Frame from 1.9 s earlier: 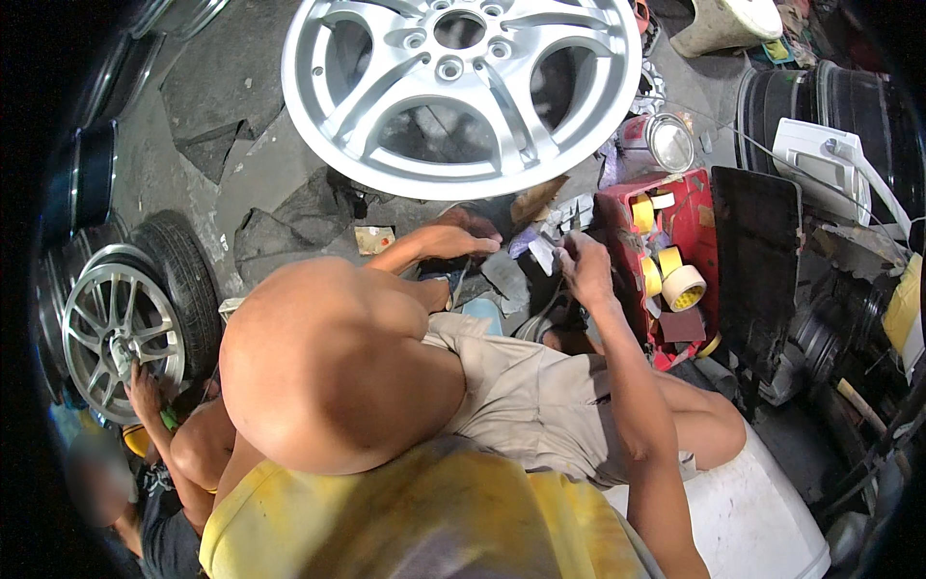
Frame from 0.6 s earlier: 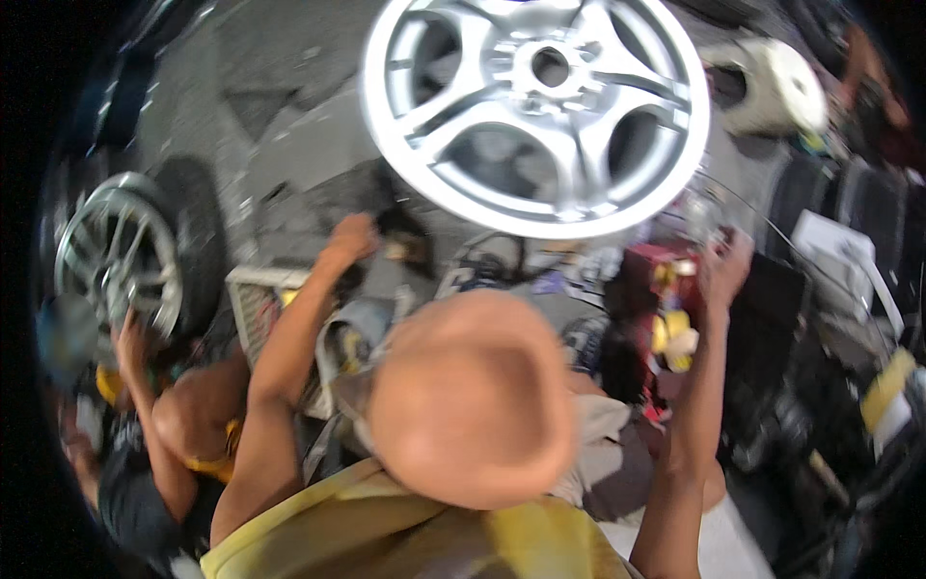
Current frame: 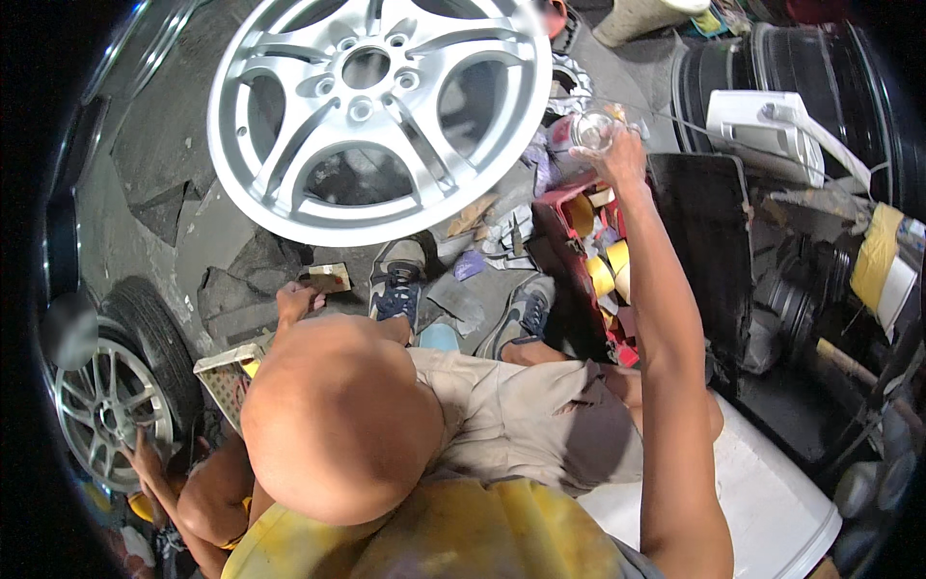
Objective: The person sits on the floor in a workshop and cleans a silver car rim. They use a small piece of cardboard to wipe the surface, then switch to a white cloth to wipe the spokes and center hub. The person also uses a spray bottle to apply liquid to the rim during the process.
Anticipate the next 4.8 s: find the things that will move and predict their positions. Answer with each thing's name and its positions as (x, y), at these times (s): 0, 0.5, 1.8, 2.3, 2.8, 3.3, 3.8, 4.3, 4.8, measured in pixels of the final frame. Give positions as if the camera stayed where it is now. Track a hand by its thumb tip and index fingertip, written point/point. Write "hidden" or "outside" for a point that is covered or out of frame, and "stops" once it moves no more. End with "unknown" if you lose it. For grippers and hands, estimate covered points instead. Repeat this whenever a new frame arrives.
small cardboard scrap with red smear: (327, 278) (260, 281) (602, 136) stops
small gray-white sandpaper piece: hidden hidden hidden hidden (487, 274) (447, 286) (453, 275) (448, 300) (449, 284)
left hand: (316, 285)/(312, 287) (232, 291)/(232, 290) (524, 206)/(524, 204) (444, 281)/(434, 281) (439, 238)/(433, 227) (444, 270)/(427, 281) (440, 266)/(439, 266) (458, 274)/(452, 281) (448, 261)/(441, 261)
right hand: (578, 153)/(609, 135) (512, 240)/(519, 241) (530, 291)/(539, 285) (504, 236)/(515, 250) (479, 278)/(490, 273) (455, 284)/(460, 290) (467, 277)/(466, 279) (460, 280)/(456, 284) (469, 268)/(471, 278)

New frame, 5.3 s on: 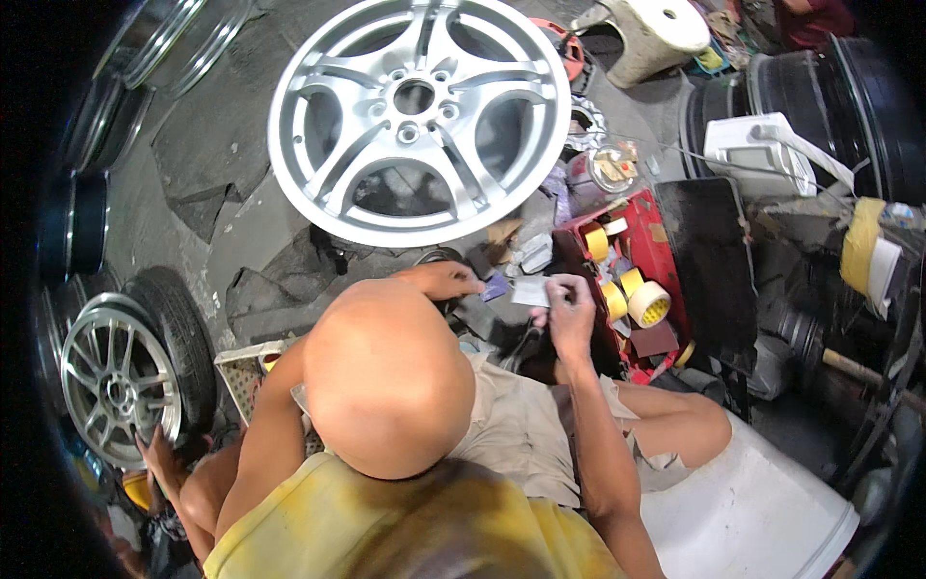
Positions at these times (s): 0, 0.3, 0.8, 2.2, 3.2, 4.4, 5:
small gray-white sandpaper piece: (531, 292) (511, 272) (611, 244) (638, 351) (593, 375) (641, 346) (659, 353)
left hand: (480, 289)/(465, 294) (494, 250)/(492, 273) (621, 241)/(598, 229) (660, 360)/(637, 329) (612, 377)/(566, 340) (656, 359)/(617, 337) (663, 374)/(643, 346)
right hand: (554, 280)/(553, 282) (532, 284)/(532, 269) (645, 252)/(631, 226) (672, 322)/(678, 295) (633, 357)/(632, 347) (668, 335)/(673, 308) (698, 350)/(682, 304)

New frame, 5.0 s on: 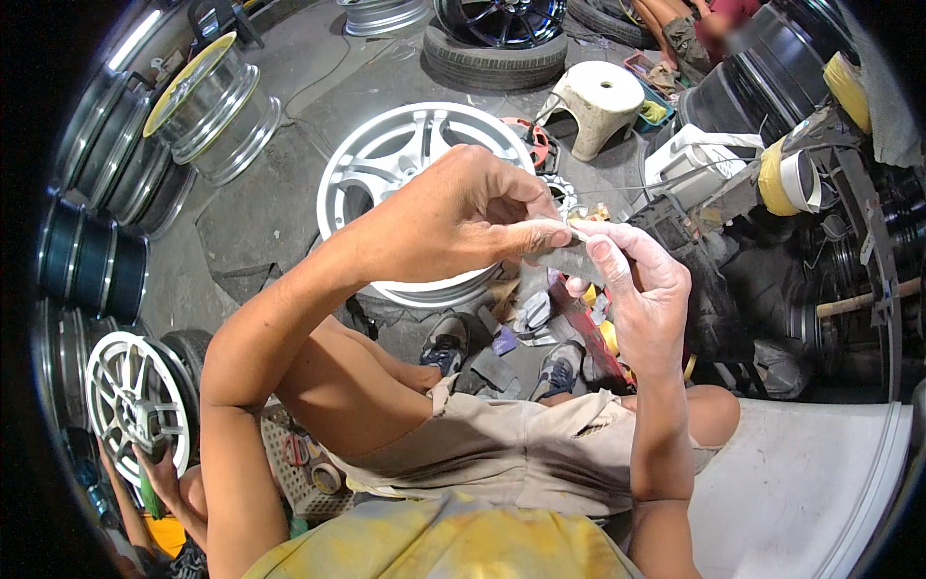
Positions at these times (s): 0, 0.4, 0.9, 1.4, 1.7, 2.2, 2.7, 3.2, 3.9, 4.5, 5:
small gray-white sandpaper piece: (567, 250) (572, 248) (588, 246) (576, 283) (535, 296) (455, 197) (444, 202) (443, 208) (442, 212) (447, 208) (438, 200)
left hand: (561, 246)/(555, 248) (568, 246)/(557, 259) (578, 259)/(563, 276) (567, 288)/(541, 294) (510, 283)/(492, 310) (217, 89)/(250, 101) (220, 105)/(256, 116) (321, 288)/(345, 296) (380, 290)/(373, 288) (357, 289)/(360, 290) (353, 290)/(360, 294)
right hand: (594, 244)/(578, 227) (600, 241)/(586, 221) (617, 266)/(610, 241) (603, 296)/(599, 272) (579, 306)/(595, 282) (487, 196)/(480, 187) (454, 203)/(455, 200) (448, 208)/(443, 208) (450, 210)/(448, 207) (448, 208)/(450, 208) (453, 190)/(453, 190)

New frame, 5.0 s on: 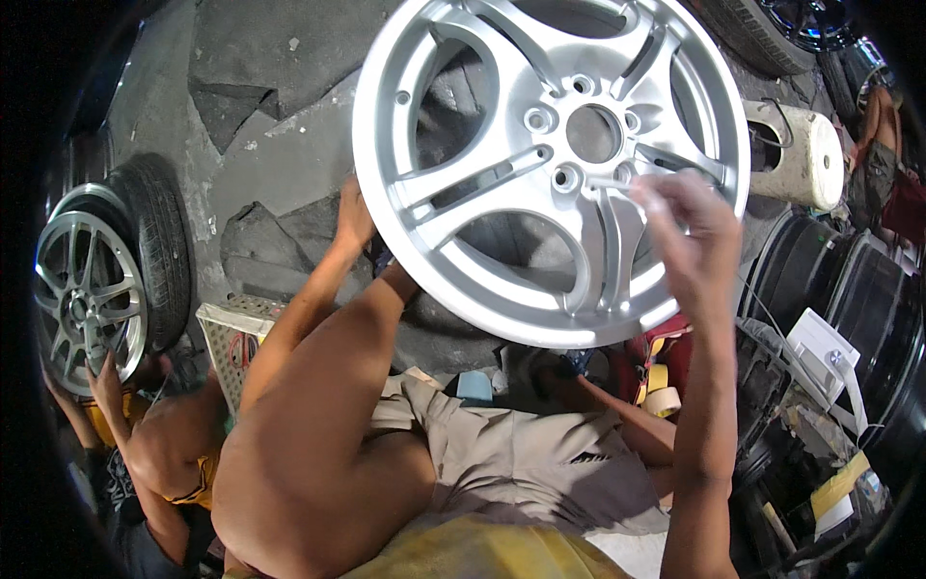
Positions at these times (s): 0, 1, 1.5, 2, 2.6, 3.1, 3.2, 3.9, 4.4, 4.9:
small gray-white sandpaper piece: (612, 185) (640, 150) (680, 143) (520, 209) (491, 259) (492, 287) (492, 288) (488, 236) (480, 250) (501, 286)
left hand: (377, 179)/(386, 181) (382, 180)/(382, 179) (300, 165)/(331, 185) (495, 225)/(503, 188) (477, 269)/(473, 267) (483, 260)/(481, 276) (487, 263)/(487, 280) (478, 255)/(483, 258) (478, 263)/(477, 251) (472, 279)/(484, 293)
right hand: (649, 199)/(646, 193) (663, 154)/(660, 148) (716, 156)/(707, 152) (570, 227)/(561, 228) (518, 275)/(520, 254) (518, 276)/(513, 260) (518, 274)/(514, 256) (522, 254)/(510, 228) (518, 268)/(511, 243) (533, 307)/(528, 279)

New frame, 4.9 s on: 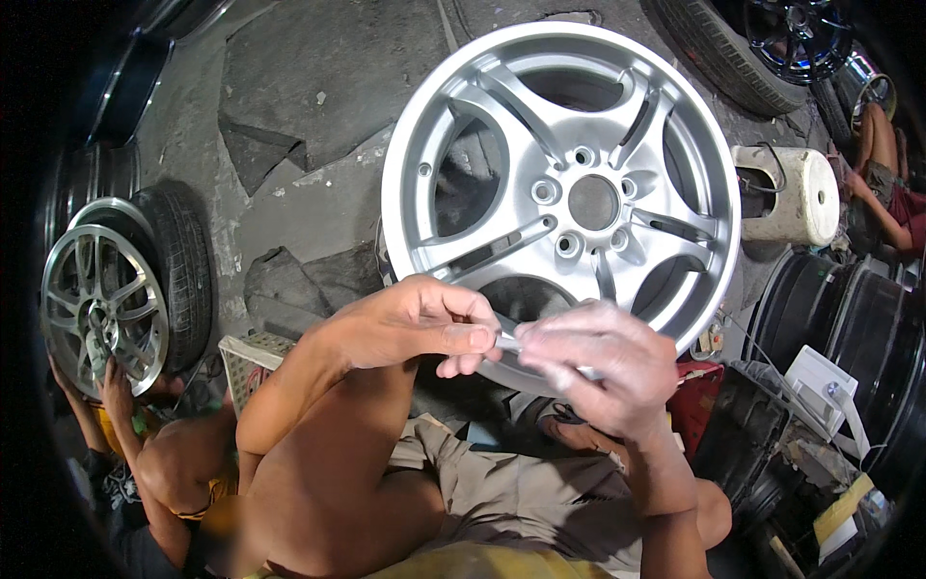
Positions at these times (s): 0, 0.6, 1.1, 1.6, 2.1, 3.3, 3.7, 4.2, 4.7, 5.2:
small gray-white sandpaper piece: (511, 343) (617, 165) (612, 161) (601, 166) (600, 166) (615, 168) (562, 165) (564, 157) (566, 168) (567, 165)
left hand: (487, 337)/(497, 348) (327, 198)/(342, 218) (378, 219)/(387, 236) (412, 243)/(409, 232) (429, 237)/(422, 231) stops
right hand: (537, 361)/(533, 339) (642, 169)/(639, 156) (623, 168)/(621, 159) (623, 159)/(621, 157) (625, 163)/(625, 160) (647, 172)/(644, 162) (575, 168)/(574, 161) (580, 155)/(578, 152) (576, 154)/(579, 158) (582, 159)/(581, 157)

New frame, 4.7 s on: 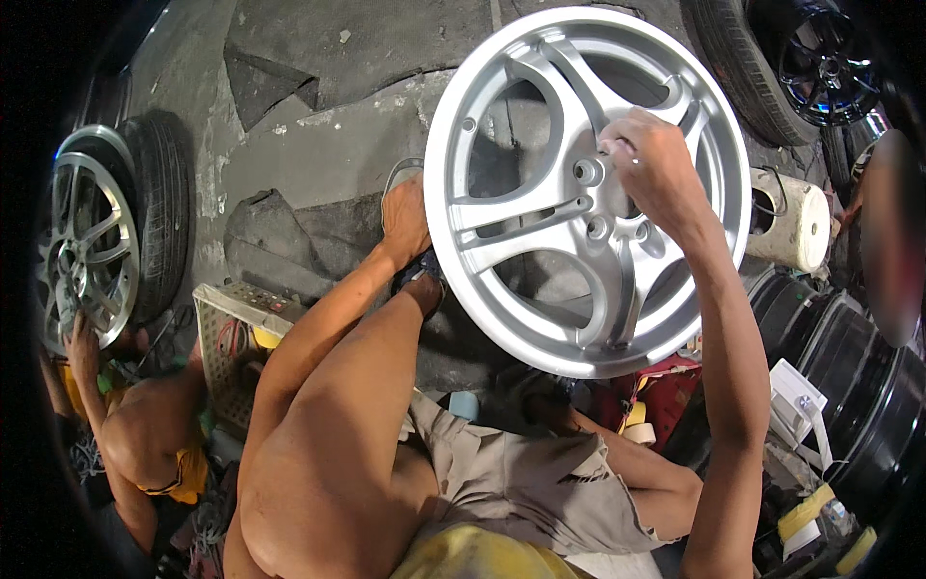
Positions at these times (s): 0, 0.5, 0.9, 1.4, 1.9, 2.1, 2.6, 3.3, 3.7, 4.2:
small gray-white sandpaper piece: (606, 153) (606, 150) (649, 225) (591, 206) (594, 204) (590, 203) (580, 199) (616, 234) (567, 320) (553, 366)
left hand: (447, 199)/(433, 190) (445, 197)/(434, 190) (435, 196)/(425, 194) (437, 195)/(427, 192) (449, 196)/(437, 187) (449, 193)/(436, 182) (449, 195)/(437, 186) (442, 213)/(431, 200) (366, 153)/(384, 176) (534, 353)/(540, 342)
right hand: (620, 142)/(620, 146) (622, 148)/(620, 146) (678, 240)/(675, 237) (605, 228)/(603, 213) (604, 219)/(603, 198) (598, 216)/(596, 196) (595, 207)/(599, 208) (642, 251)/(646, 243) (604, 328)/(600, 321) (551, 380)/(567, 356)

